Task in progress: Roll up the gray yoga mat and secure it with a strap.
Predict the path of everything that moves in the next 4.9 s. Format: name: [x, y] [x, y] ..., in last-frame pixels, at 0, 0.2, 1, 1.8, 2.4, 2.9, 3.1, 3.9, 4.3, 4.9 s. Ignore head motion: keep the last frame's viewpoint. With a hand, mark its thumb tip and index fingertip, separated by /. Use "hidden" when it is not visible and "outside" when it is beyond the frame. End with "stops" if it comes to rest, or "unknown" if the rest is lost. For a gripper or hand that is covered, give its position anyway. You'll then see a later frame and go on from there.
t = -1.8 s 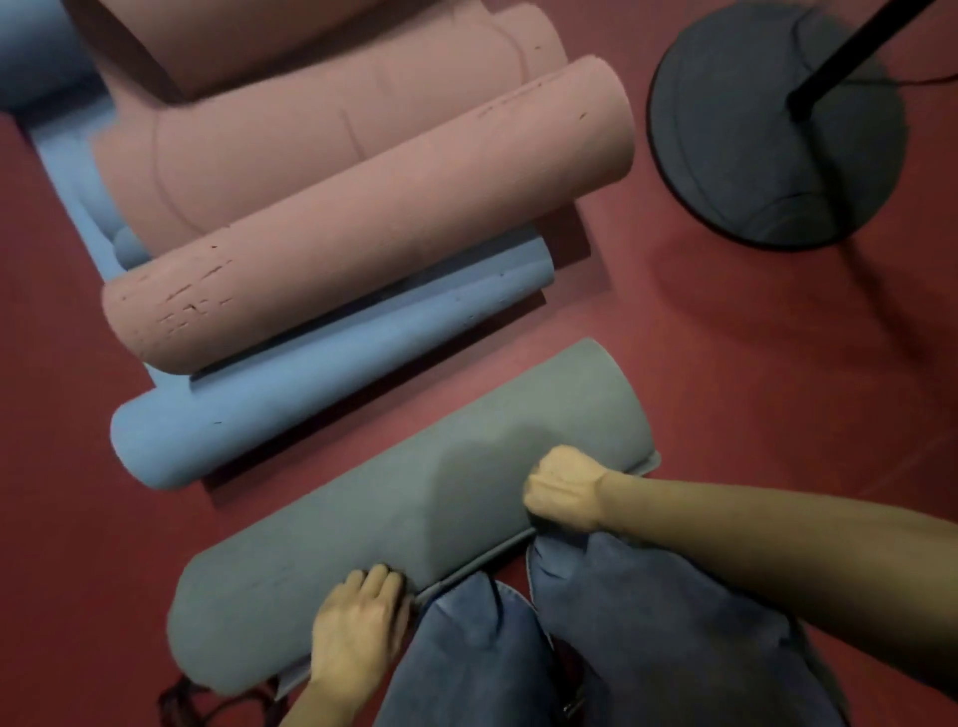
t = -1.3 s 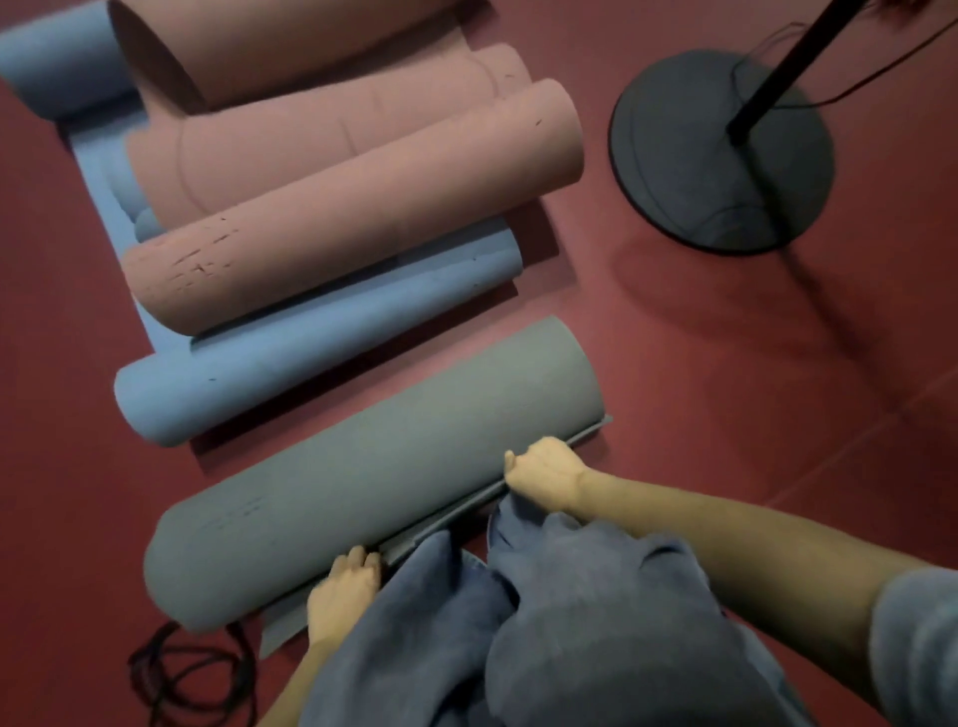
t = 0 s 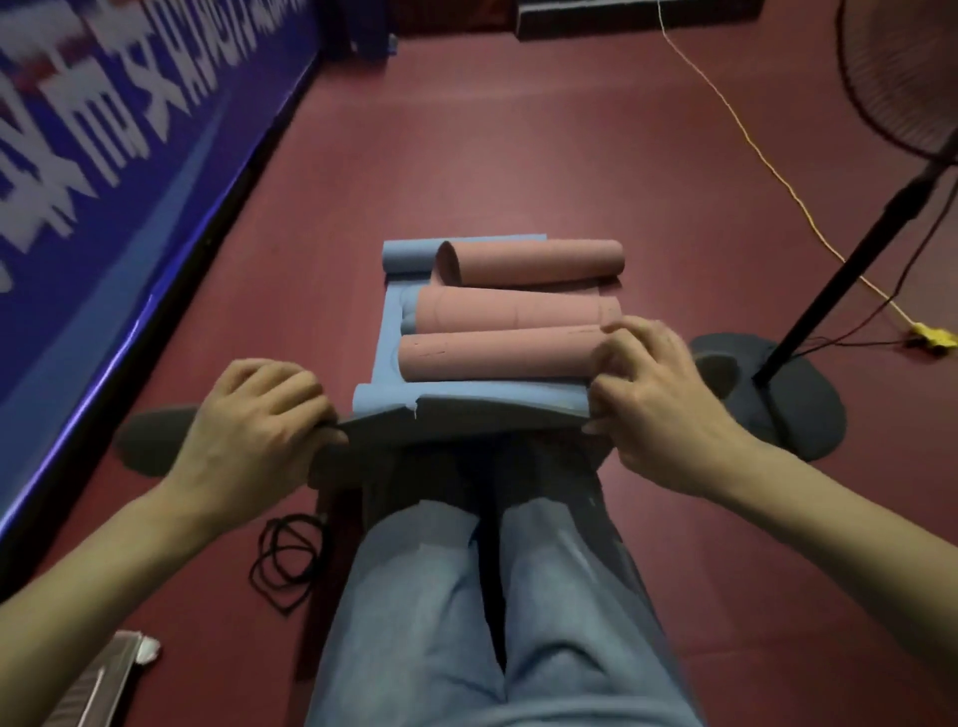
gray yoga mat: [472, 423] [485, 497] [495, 701] [512, 656] [502, 640] outside outside outside outside [522, 710]
left hand: [337, 418]/[320, 421] [318, 500]/[295, 497] outside outside outside outside outside outside outside outside
right hand: [592, 429]/[608, 413] [653, 525]/[673, 517] outside outside outside outside outside outside outside outside

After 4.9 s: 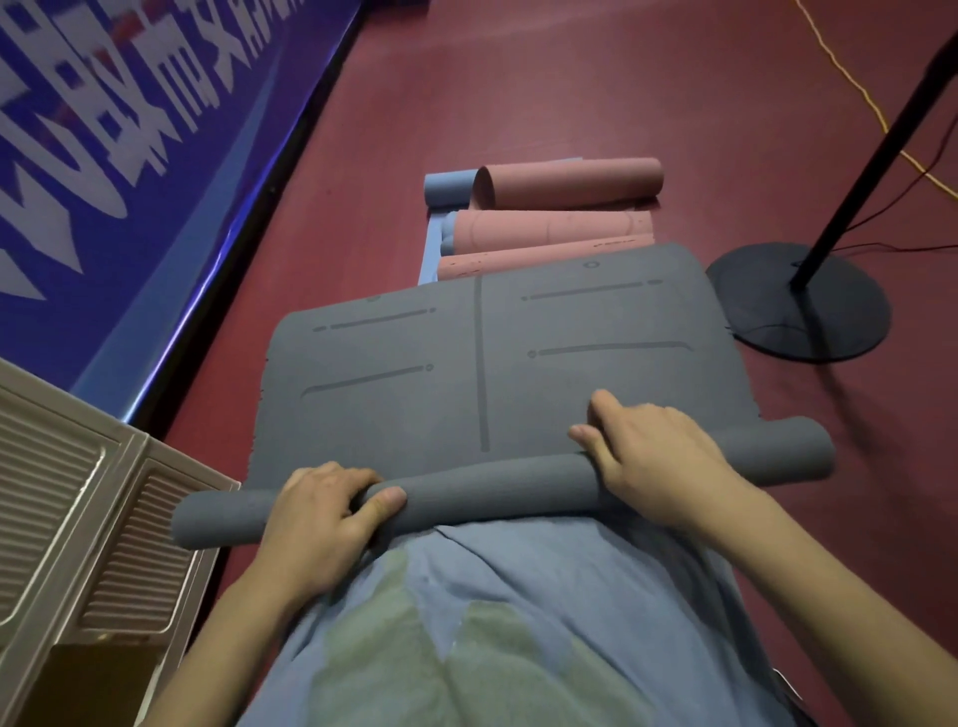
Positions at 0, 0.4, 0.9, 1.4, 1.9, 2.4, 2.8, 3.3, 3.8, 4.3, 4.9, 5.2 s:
gray yoga mat: [501, 405] [505, 411] [501, 406] [503, 403] [504, 387] [500, 381] [496, 377] [493, 367] [497, 357] [497, 340] [498, 374] [500, 424]
left hand: [396, 490]/[373, 516] [403, 482]/[369, 476] [410, 459]/[381, 478] [425, 503]/[392, 482] [424, 433]/[384, 430] [416, 407]/[402, 413] [414, 413]/[398, 427] [437, 447]/[406, 412] [453, 438]/[412, 375] [450, 402]/[428, 351] [434, 433]/[423, 391] [447, 508]/[425, 474]
right hand: [571, 419]/[599, 428] [556, 501]/[613, 473] [547, 439]/[588, 438] [549, 437]/[596, 447] [548, 411]/[583, 411] [533, 401]/[570, 391] [538, 373]/[570, 379] [542, 363]/[560, 368] [520, 356]/[559, 368] [527, 378]/[563, 340] [586, 411]/[581, 373] [589, 485]/[584, 440]

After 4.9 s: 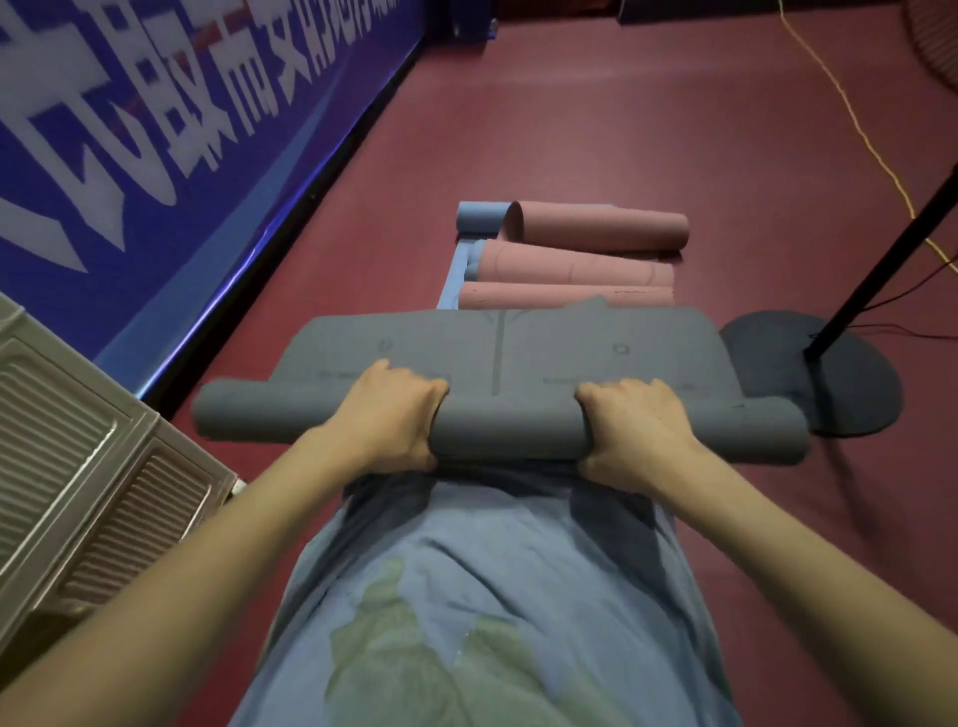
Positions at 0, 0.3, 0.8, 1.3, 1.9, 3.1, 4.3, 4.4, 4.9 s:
gray yoga mat: [506, 405] [501, 454] [502, 456] [501, 441] [504, 426] [492, 404] [504, 360] [518, 354] [510, 452]
left hand: [436, 453]/[432, 411] [439, 529]/[422, 492] [428, 531]/[431, 475] [427, 514]/[433, 449] [453, 510]/[440, 437] [416, 457]/[424, 398] [437, 412]/[443, 358] [448, 406]/[453, 357] [408, 530]/[421, 465]
right hand: [586, 453]/[586, 415] [581, 526]/[581, 481] [589, 522]/[560, 474] [584, 509]/[555, 464] [553, 475]/[554, 430] [565, 447]/[557, 420] [574, 407]/[578, 358] [590, 405]/[594, 353] [579, 535]/[586, 475]

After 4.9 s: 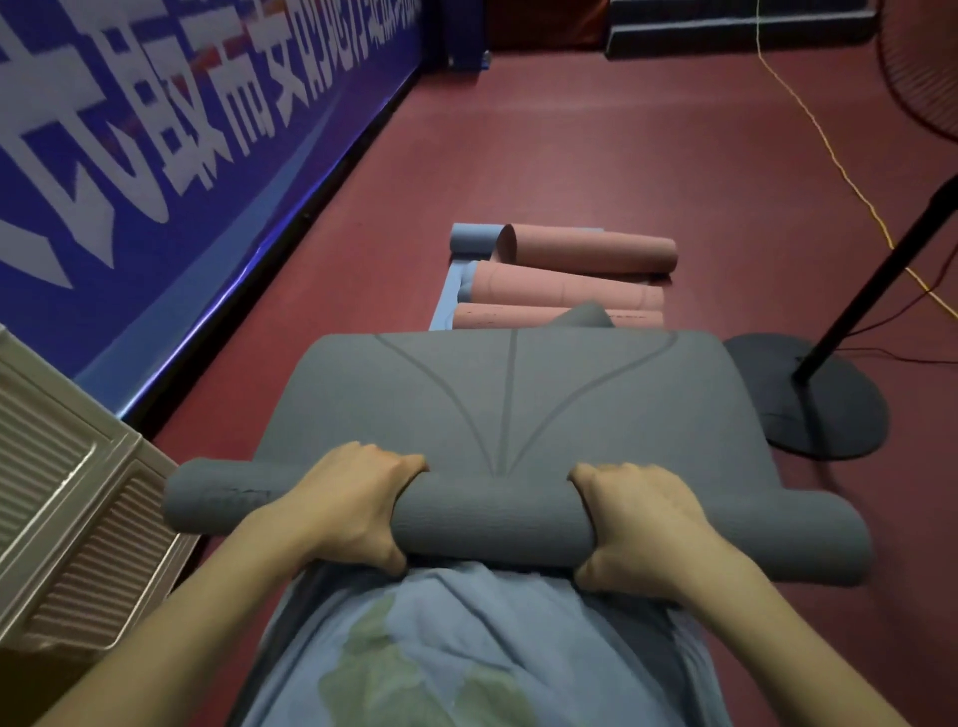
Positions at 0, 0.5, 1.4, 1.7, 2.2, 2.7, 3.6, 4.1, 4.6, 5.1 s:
gray yoga mat: [509, 480] [498, 466] [511, 434] [511, 427] [509, 430] [506, 409] [501, 392] [527, 464] [518, 469] [518, 459]
left hand: [402, 563]/[417, 492] [414, 554]/[450, 447] [434, 464]/[434, 413] [434, 441]/[424, 417] [429, 451]/[417, 407] [431, 468]/[419, 397] [443, 454]/[435, 384] [439, 542]/[434, 474] [438, 550]/[443, 475] [441, 543]/[457, 432]
right hand: [580, 567]/[587, 504] [565, 553]/[561, 471] [548, 453]/[577, 437] [551, 424]/[575, 435] [554, 500]/[567, 416] [532, 474]/[550, 384] [550, 447]/[553, 376] [601, 550]/[595, 469] [579, 560]/[581, 467] [585, 520]/[583, 456]

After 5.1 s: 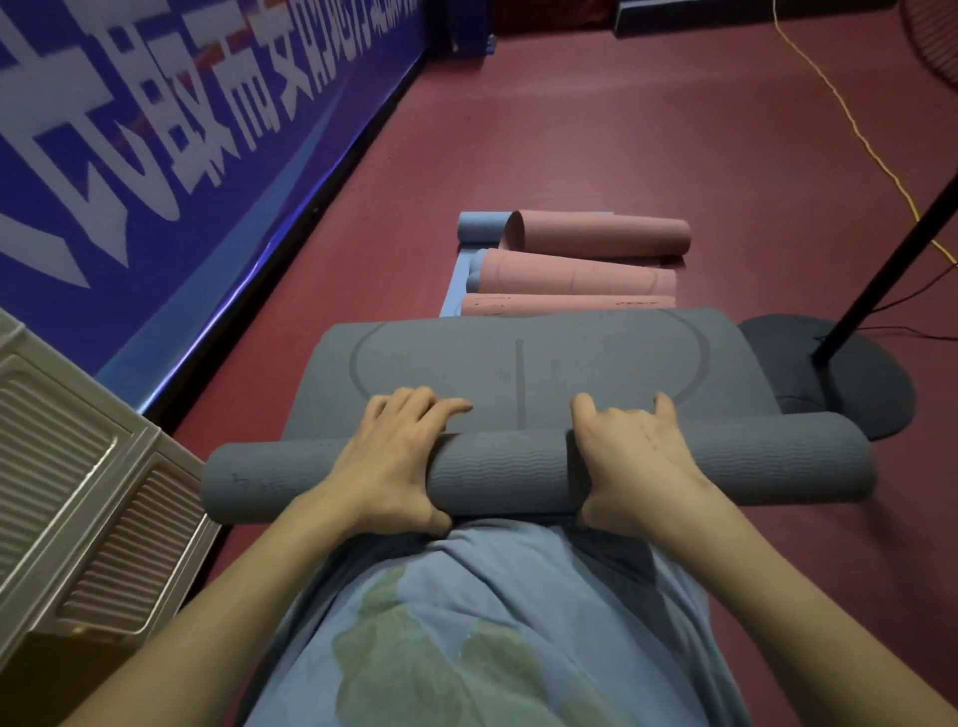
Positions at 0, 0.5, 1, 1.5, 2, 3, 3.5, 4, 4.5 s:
gray yoga mat: [524, 442] [522, 427] [524, 412] [518, 388] [519, 389] [529, 442] [525, 413] [518, 404] [518, 397]
left hand: [448, 526]/[463, 417] [449, 502]/[438, 412] [440, 498]/[428, 400] [460, 472]/[447, 379] [445, 450]/[449, 380] [437, 531]/[446, 443] [433, 459]/[458, 378] [454, 431]/[452, 382] [449, 483]/[442, 397]
right hand: [593, 502]/[590, 438] [570, 476]/[578, 416] [557, 440]/[565, 385] [560, 361]/[573, 352] [547, 359]/[587, 367] [564, 434]/[602, 447] [543, 417]/[581, 411] [542, 379]/[581, 398] [535, 359]/[572, 377]

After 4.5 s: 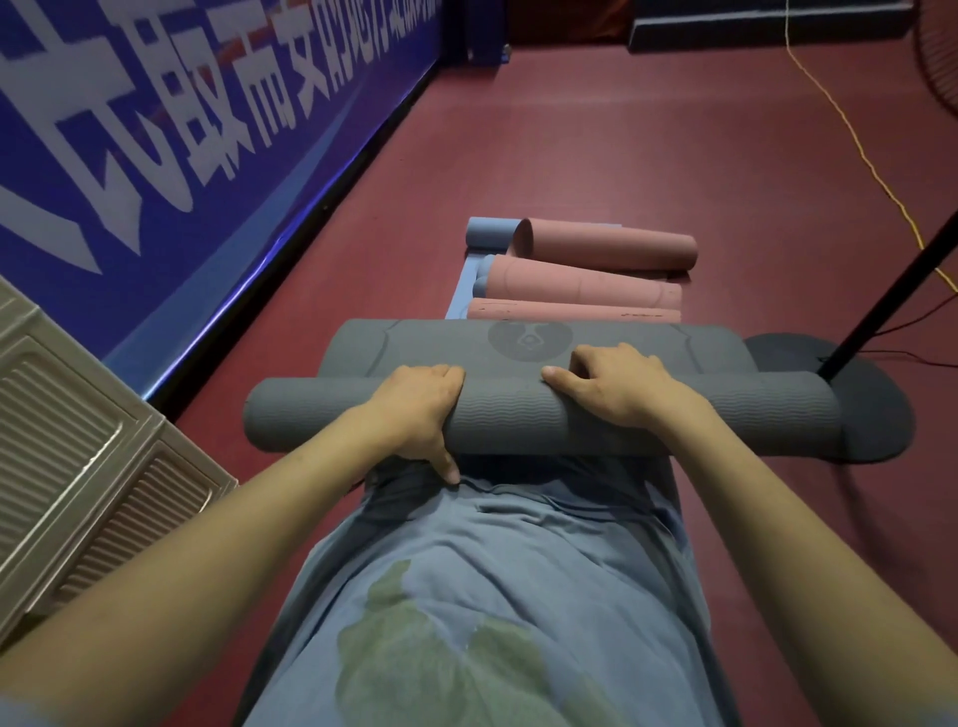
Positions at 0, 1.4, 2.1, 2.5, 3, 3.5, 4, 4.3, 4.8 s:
gray yoga mat: [527, 402] [536, 435] [529, 418] [530, 406] [531, 402] [533, 407] [539, 447] [533, 429] [533, 412]
left hand: [455, 483]/[451, 398] [453, 508]/[475, 416] [457, 461]/[477, 369] [464, 418]/[456, 382] [462, 477]/[455, 385] [454, 480]/[439, 409] [447, 531]/[430, 453] [455, 504]/[455, 427] [461, 443]/[458, 382]
right hand: [546, 365]/[581, 384] [565, 419]/[581, 407] [586, 394]/[576, 385] [568, 371]/[583, 377] [556, 376]/[584, 386] [554, 380]/[589, 405] [558, 443]/[608, 460] [551, 406]/[589, 410] [540, 378]/[581, 394]

